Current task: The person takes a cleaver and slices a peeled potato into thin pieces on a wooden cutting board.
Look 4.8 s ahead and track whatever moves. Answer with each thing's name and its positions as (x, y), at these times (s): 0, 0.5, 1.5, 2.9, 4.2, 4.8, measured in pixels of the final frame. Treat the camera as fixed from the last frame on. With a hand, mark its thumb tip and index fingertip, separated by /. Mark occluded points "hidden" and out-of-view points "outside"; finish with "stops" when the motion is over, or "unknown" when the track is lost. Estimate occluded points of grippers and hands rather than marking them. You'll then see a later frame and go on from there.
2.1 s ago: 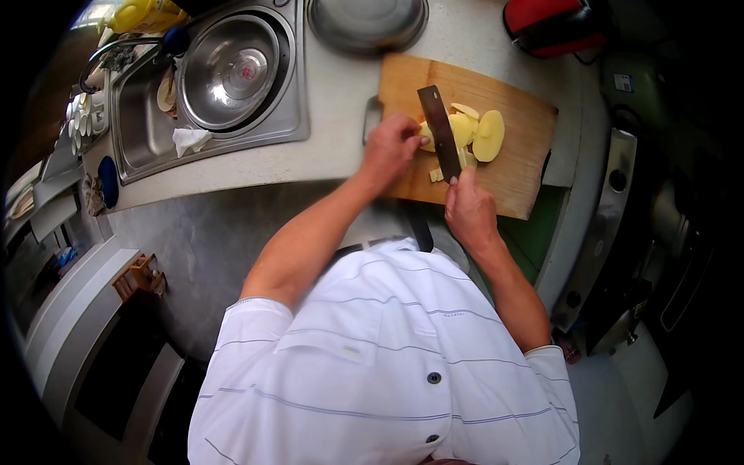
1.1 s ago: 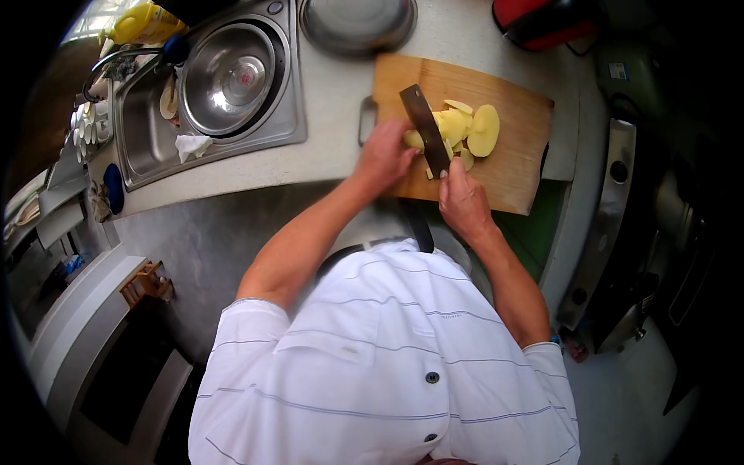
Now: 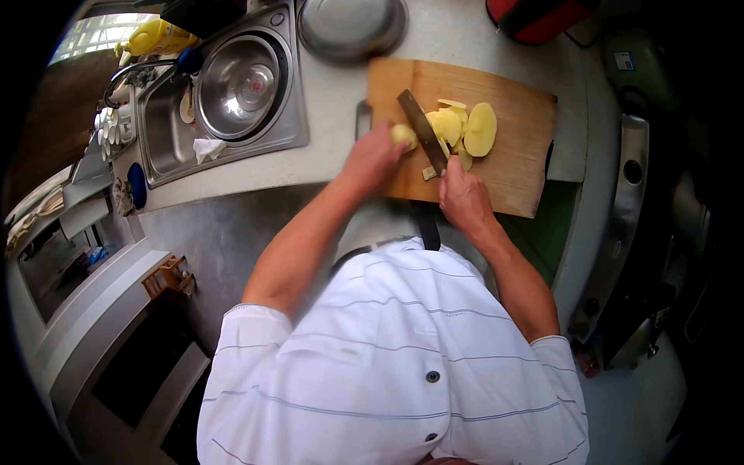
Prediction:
right hand: (444, 175)/(451, 171) (444, 180)/(450, 175) (431, 172)/(438, 170) (431, 177)/(438, 175) (428, 174)/(436, 171) (424, 170)/(432, 168)

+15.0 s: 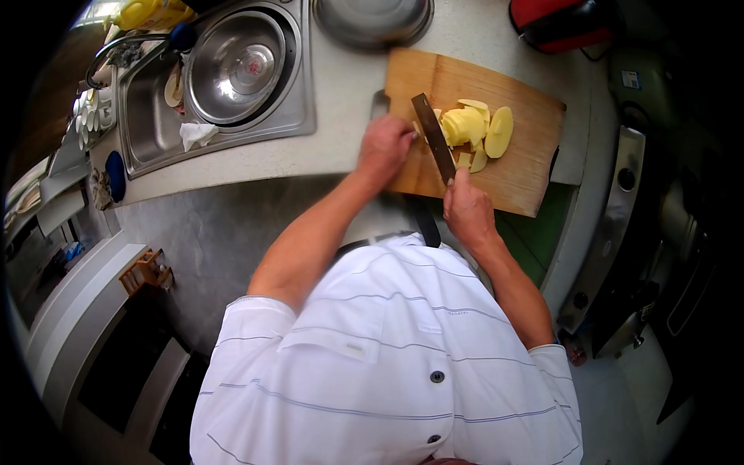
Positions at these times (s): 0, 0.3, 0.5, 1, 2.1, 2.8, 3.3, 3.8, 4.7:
steel cleaver: (435, 139) (433, 145) (429, 150) (428, 150) (426, 147) (429, 151) (426, 151) (426, 154) (427, 160)
left hand: (411, 133)/(407, 131) (397, 149)/(396, 140) (402, 146)/(398, 141) stops
right hand: (449, 186)/(457, 184) (450, 191)/(457, 190) (447, 197)/(454, 194) (448, 198)/(454, 193) (448, 193)/(454, 191) (450, 197)/(457, 194) (449, 197)/(456, 192) (449, 199)/(456, 195) (457, 200)/(461, 201)

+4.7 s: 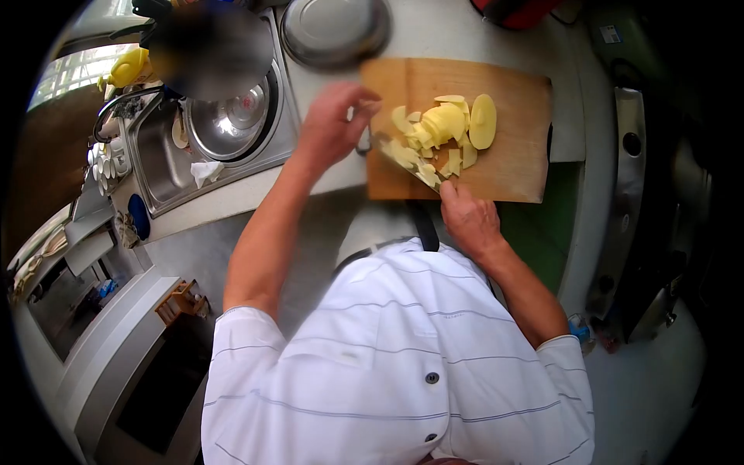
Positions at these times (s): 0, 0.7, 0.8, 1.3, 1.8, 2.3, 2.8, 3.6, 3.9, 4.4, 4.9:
steel cleaver: (412, 164) (452, 177) (452, 177) (470, 181) (461, 180) (469, 174) (477, 170) (478, 179) (458, 195) (451, 195) (455, 171)
left hand: (375, 110)/(372, 104) (426, 164)/(428, 159) (429, 153)/(431, 148) (463, 180)/(465, 172) (440, 149)/(444, 140) (443, 141)/(442, 136) (428, 163)/(427, 154) (446, 120)/(447, 105) (487, 112)/(488, 83) (486, 114)/(478, 106) (481, 106)/(471, 93)
right hand: (449, 199)/(452, 198) (485, 203)/(485, 201) (487, 203)/(486, 200) (490, 196)/(495, 201) (492, 203)/(497, 206) (503, 202)/(504, 201) (515, 201)/(515, 199) (521, 208)/(520, 207) (500, 222)/(501, 220) (491, 220)/(494, 217) (493, 203)/(498, 199)

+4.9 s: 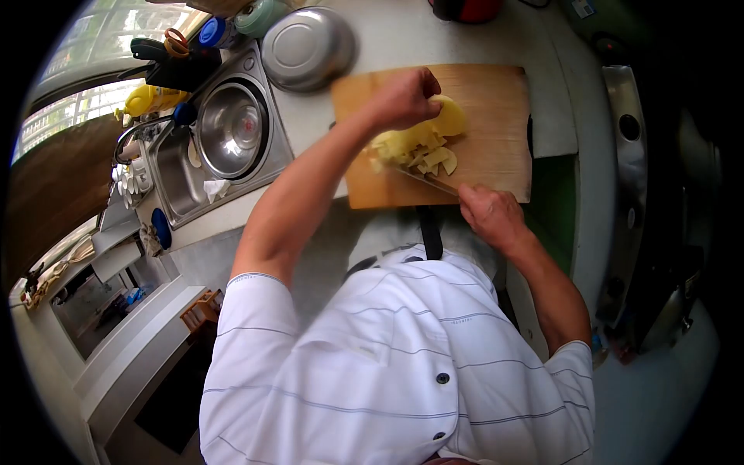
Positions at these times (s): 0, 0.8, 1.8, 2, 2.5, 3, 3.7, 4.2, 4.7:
steel cleaver: (422, 177) (385, 154) (424, 158) (421, 161) (416, 157) (411, 160) (406, 158) (403, 154) (403, 160)
peeled potato half: (445, 116) (338, 128) (360, 130) (351, 137) (368, 156) (371, 154) stops
pile of potato slices: (412, 145) (414, 135) (430, 127) stops
left hand: (438, 109)/(431, 97) (316, 136)/(315, 128) (345, 137)/(338, 136) (340, 148)/(330, 145) (358, 180)/(354, 168) (373, 179)/(370, 156) (374, 171)/(369, 148) unknown
right hand: (465, 205)/(469, 200) (404, 185)/(411, 184) (441, 197)/(450, 200) (442, 200)/(451, 203) (444, 191)/(451, 191) (441, 199)/(445, 197) (433, 204)/(436, 200) (429, 198)/(432, 193) (427, 200)/(432, 197)

